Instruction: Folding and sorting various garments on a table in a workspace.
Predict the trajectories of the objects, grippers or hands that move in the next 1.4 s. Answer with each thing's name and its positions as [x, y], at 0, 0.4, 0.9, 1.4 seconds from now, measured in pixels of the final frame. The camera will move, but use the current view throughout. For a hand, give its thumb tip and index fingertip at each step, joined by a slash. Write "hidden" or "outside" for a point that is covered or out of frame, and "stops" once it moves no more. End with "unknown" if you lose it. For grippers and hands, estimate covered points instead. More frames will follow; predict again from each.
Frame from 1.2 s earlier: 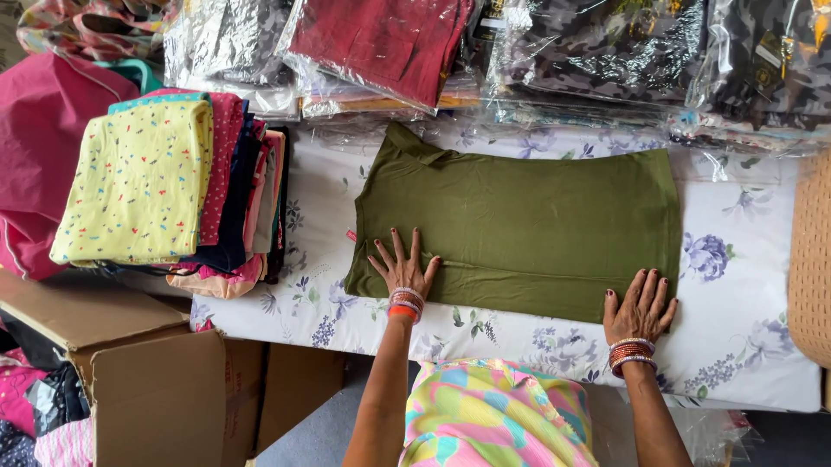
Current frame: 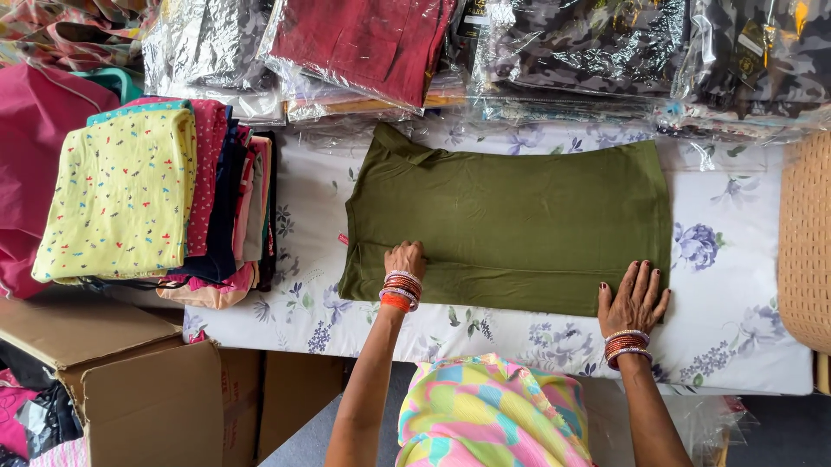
left hand: [421, 258]/[419, 253] [430, 271]/[438, 259] [427, 272]/[402, 240] [436, 284]/[435, 253]

